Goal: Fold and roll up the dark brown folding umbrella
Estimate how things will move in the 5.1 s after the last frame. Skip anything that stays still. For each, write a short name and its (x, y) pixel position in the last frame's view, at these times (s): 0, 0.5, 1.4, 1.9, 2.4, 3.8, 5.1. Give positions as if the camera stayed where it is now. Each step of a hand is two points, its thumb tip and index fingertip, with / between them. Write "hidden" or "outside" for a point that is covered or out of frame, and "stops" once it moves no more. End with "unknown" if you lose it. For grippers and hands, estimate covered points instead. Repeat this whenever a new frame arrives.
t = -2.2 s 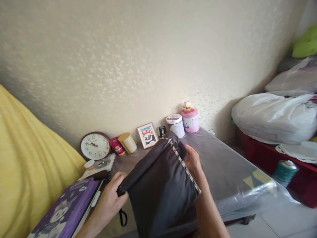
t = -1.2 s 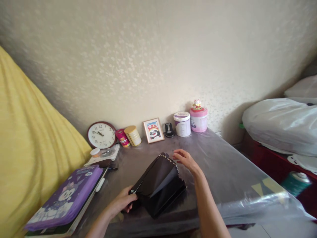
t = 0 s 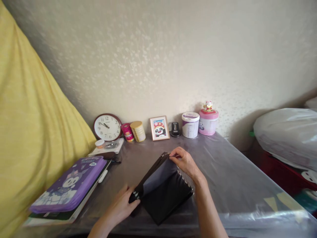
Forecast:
dark brown folding umbrella: (160, 186) (155, 183) (148, 178) (146, 177) (144, 179) (147, 180) (142, 185)
left hand: (138, 199)/(138, 186) (145, 184)/(147, 178) (136, 175)/(140, 180) (135, 173)/(135, 184) (133, 173)/(132, 186) (136, 175)/(135, 186) unknown
right hand: (171, 158)/(170, 157) (161, 151)/(162, 150) (144, 143)/(144, 141) (142, 143)/(142, 140) (147, 161)/(146, 158) (169, 193)/(161, 193) (142, 157)/(142, 158)

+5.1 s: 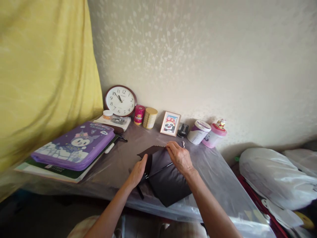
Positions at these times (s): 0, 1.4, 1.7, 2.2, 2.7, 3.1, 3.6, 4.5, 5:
right hand: (168, 148)/(165, 148) (176, 166)/(173, 163) (177, 199)/(175, 187) (175, 198)/(167, 191) (182, 192)/(173, 187) (182, 190)/(174, 187) (185, 186)/(180, 185) (167, 148)/(164, 147) (162, 143)/(159, 143)

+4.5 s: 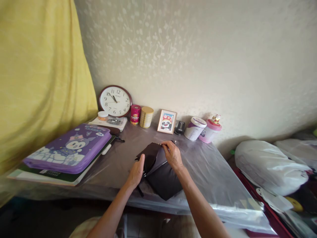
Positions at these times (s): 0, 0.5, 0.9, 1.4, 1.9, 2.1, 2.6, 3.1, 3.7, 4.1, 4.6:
left hand: (143, 156)/(143, 168) (153, 165)/(146, 170) (147, 158)/(145, 169) (147, 157)/(145, 169) (146, 157)/(144, 169) (146, 157)/(145, 169) (145, 157)/(144, 169) (146, 158)/(145, 170) (148, 159)/(144, 170) (146, 158)/(146, 169) (149, 160)/(145, 170)
right hand: (164, 145)/(161, 145) (159, 141)/(156, 141) (156, 151)/(151, 148) (160, 155)/(158, 152) (170, 198)/(166, 183) (171, 200)/(166, 186) (176, 187)/(169, 181) (183, 181)/(177, 178) (182, 165)/(178, 164) (166, 145)/(163, 145) (155, 142)/(152, 142)

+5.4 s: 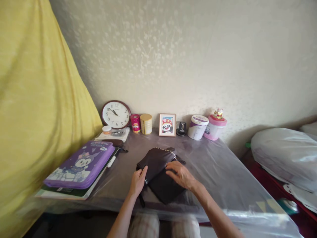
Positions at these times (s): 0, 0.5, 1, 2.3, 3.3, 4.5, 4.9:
left hand: (148, 167)/(143, 178) (148, 167)/(144, 179) (148, 167)/(144, 179) (147, 167)/(143, 178) (144, 167)/(147, 173) (146, 168)/(144, 178) (147, 168)/(144, 179)
right hand: (168, 173)/(165, 169) (173, 207)/(167, 189) (175, 196)/(168, 189) (181, 186)/(175, 185) (156, 152)/(152, 152) (165, 188)/(161, 181) (167, 207)/(163, 189)

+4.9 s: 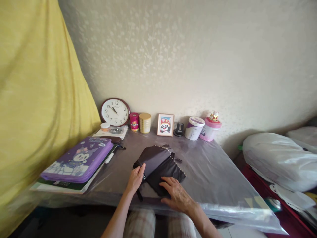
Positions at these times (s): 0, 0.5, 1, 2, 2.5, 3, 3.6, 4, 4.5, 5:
right hand: (163, 201)/(159, 185) (166, 192)/(160, 183) (171, 183)/(166, 182) (175, 188)/(170, 187) (178, 179)/(173, 177) (160, 155)/(156, 154) (153, 152)/(149, 149) (156, 154)/(155, 152) (168, 201)/(164, 182) (168, 201)/(164, 184)

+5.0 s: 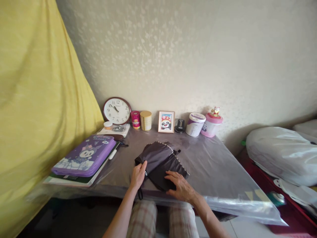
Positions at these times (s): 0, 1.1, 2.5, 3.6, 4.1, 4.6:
right hand: (169, 193)/(165, 178) (176, 185)/(167, 179) (162, 149)/(159, 148) (162, 150)/(160, 148) (167, 196)/(163, 177) (167, 191)/(163, 177)

